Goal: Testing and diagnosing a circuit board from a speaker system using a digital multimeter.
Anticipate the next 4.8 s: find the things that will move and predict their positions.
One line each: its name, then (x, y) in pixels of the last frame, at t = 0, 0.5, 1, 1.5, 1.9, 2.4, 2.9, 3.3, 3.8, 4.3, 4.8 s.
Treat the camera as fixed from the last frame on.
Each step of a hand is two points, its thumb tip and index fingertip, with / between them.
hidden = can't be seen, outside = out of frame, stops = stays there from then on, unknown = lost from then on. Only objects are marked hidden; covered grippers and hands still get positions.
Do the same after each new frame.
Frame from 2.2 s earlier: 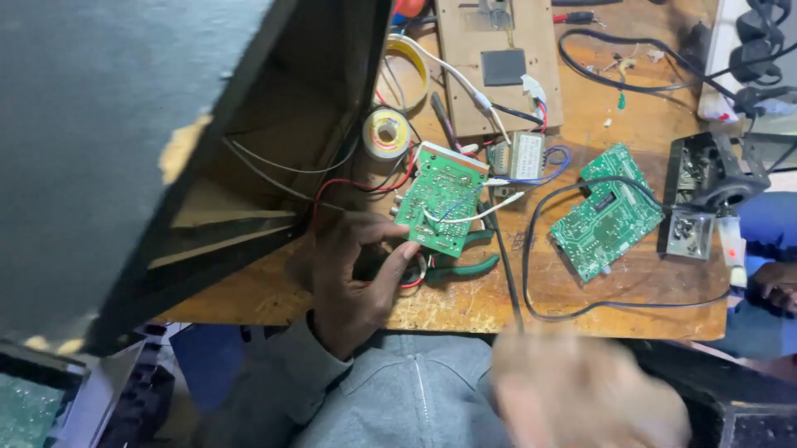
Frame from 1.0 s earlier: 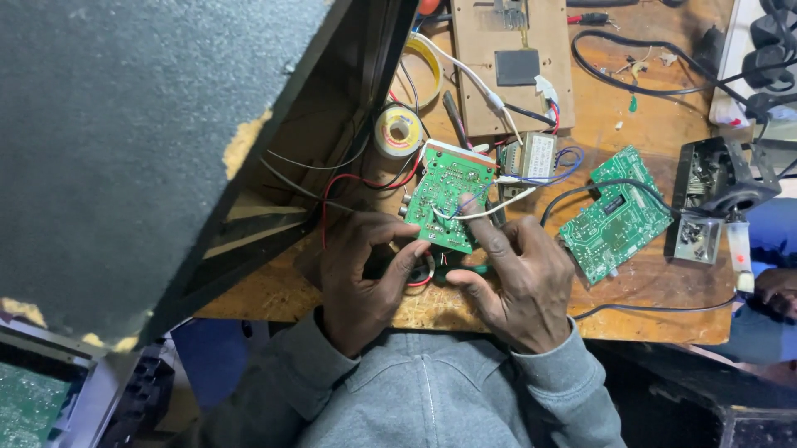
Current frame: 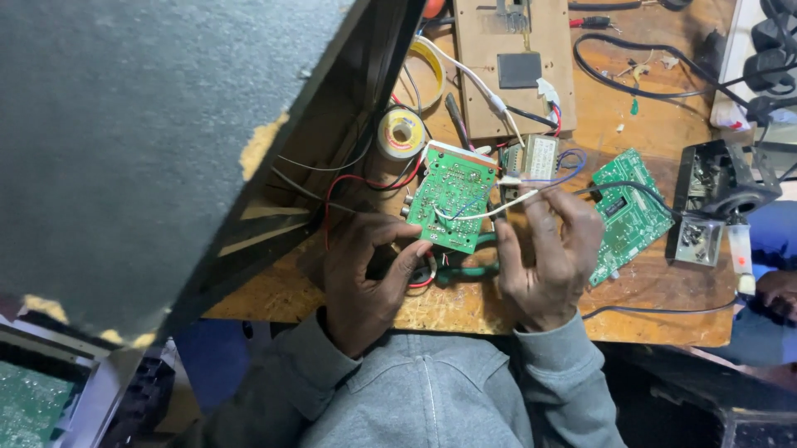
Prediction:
left hand: (430, 241)/(419, 226) (433, 238)/(419, 224) (430, 239)/(417, 226) (430, 242)/(419, 229) (431, 243)/(418, 228) (430, 245)/(420, 228) (430, 244)/(419, 229) (403, 240)/(403, 231) (394, 242)/(396, 226) (407, 245)/(399, 231) (404, 248)/(394, 232)
right hand: (495, 227)/(516, 179) (481, 218)/(526, 151) (484, 223)/(526, 166) outside (491, 229)/(491, 211) (478, 207)/(476, 215) (471, 208)/(474, 216) (478, 204)/(476, 210) (476, 211)/(470, 212) (612, 128)/(613, 127) (572, 97)/(578, 99)

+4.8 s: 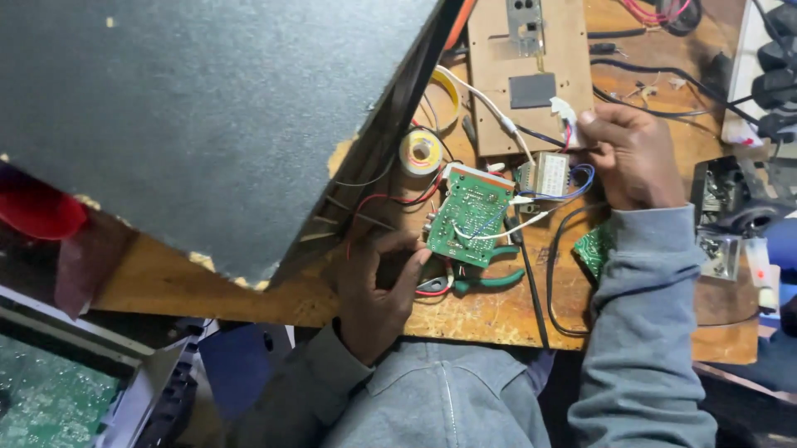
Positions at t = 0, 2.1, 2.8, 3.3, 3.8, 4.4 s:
small green circuit board with metal heatsink: (471, 217) (491, 215) stops
gray two-core speaker wire: (355, 213) (355, 213) (333, 186) (401, 183) (401, 210) (407, 209)
left hand: (425, 255)/(416, 239) outside/(146, 416) (134, 159)/(24, 100) (408, 269)/(394, 220) (467, 248)/(451, 251) (513, 293)/(514, 282)
right hand: (582, 117)/(588, 118) (502, 285)/(504, 271) (365, 197)/(365, 172) (452, 221)/(451, 216) (505, 298)/(503, 283) (527, 282)/(515, 280)

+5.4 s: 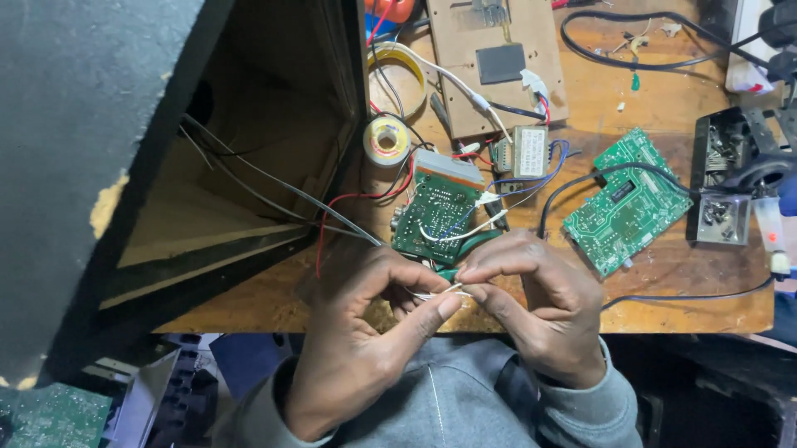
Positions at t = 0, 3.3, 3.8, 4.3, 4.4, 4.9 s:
orange digital multimeter: (389, 6) hidden hidden (445, 232) (432, 203) (454, 144)
red test probe with lead: hidden hidden (567, 345) (473, 330) (464, 306) (585, 374)
gray two-core speaker wire: (326, 209) (298, 192) stops
left hand: (452, 293)/(439, 301) (488, 94)/(527, 64) (470, 115)/(514, 8) (459, 273)/(456, 230) (449, 240)/(440, 203) (461, 172)/(419, 105)

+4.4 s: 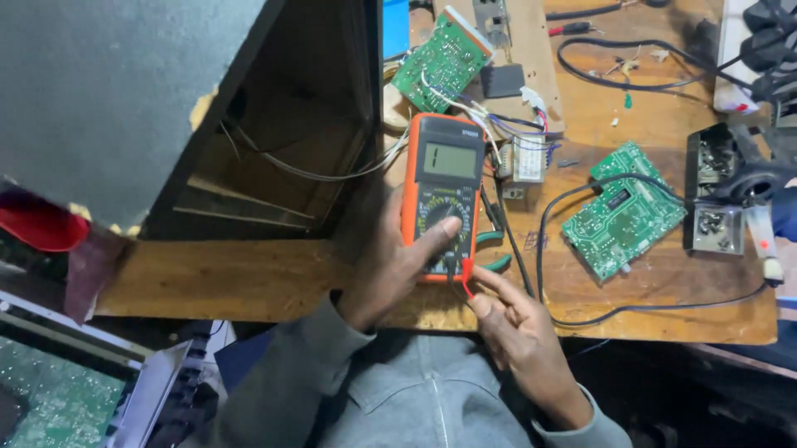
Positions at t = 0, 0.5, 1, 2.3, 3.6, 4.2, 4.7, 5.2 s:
orange digital multimeter: (442, 197) (463, 145) stops
red test probe with lead: (471, 296) (591, 381) (542, 331) (509, 337) (514, 290) (478, 280) (455, 287) (458, 289)
black test probe with lead: hidden hidden hidden (471, 272) (456, 283) (432, 269) (418, 272) (419, 274)
left hand: (457, 223)/(450, 193) (469, 165)/(432, 106) (533, 324)/(533, 273) (503, 303)/(516, 284) (450, 287)/(485, 261) (427, 274)/(445, 258) (423, 268)/(423, 274) (429, 268)/(425, 278)
right hand: (480, 305)/(464, 278) (587, 395)/(569, 389) (540, 343)/(532, 325) (498, 399)/(485, 373) (517, 309)/(501, 276) (465, 282)/(464, 262) (440, 288)/(438, 270) (444, 290)/(439, 273)

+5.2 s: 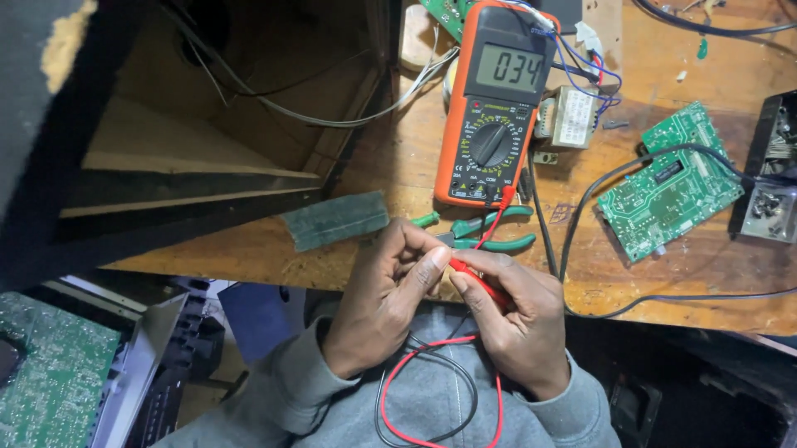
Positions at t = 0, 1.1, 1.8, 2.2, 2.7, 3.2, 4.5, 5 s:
red test probe with lead: (473, 276) (486, 258) (571, 243) (536, 228) (537, 227) (504, 262) (569, 253) (561, 252)
black test probe with lead: (431, 259) hidden (421, 252) (414, 263) (420, 241) (420, 246) (458, 257) (452, 261)
gray two-core speaker wire: (336, 123) (330, 122) (349, 152) (347, 156) (318, 137) (331, 151) (368, 164) (367, 162)
left hand: (444, 254)/(438, 264) (417, 121)/(432, 103) (469, 225)/(477, 210) (463, 233)/(469, 219) (415, 248)/(446, 180) (412, 250)/(428, 234) (461, 265)/(459, 266) (461, 257)/(458, 259)
right hand: (458, 277)/(453, 256) (478, 260)/(471, 243) (525, 248)/(525, 214) (495, 234)/(496, 208) (494, 224)/(493, 227) (457, 252)/(468, 254) (520, 258)/(525, 247) (578, 253)/(554, 228)

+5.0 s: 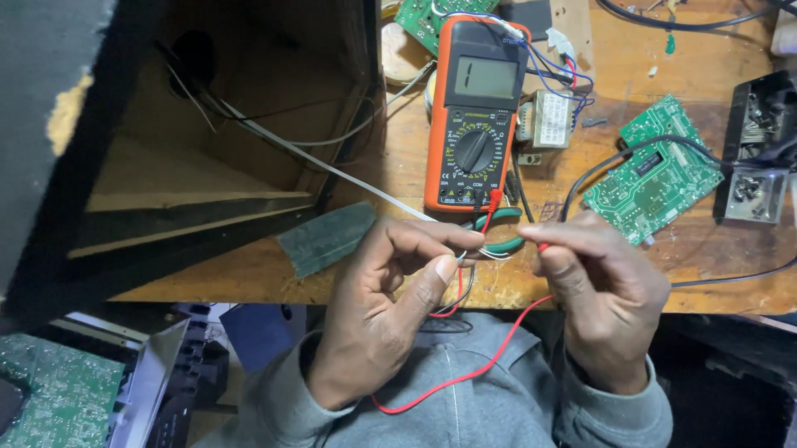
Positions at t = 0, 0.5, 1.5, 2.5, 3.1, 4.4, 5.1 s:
red test probe with lead: (545, 249) (549, 274) (542, 281) (506, 288) (505, 291) (519, 284) (517, 285)
black test probe with lead: (438, 266) (434, 268) (434, 265) (421, 253) (419, 253) (421, 284) (419, 287)
left hand: (447, 262)/(444, 264) (446, 263)/(444, 265) (445, 262)/(443, 264) (434, 252)/(435, 254) (435, 250)/(436, 252) (460, 270)/(466, 260) (459, 270)/(464, 262)
right hand: (560, 248)/(537, 226) (520, 260)/(524, 252) (512, 261)/(522, 268) (477, 274)/(490, 276) (472, 278)/(482, 282) (482, 266)/(490, 257) (481, 267)/(488, 259)

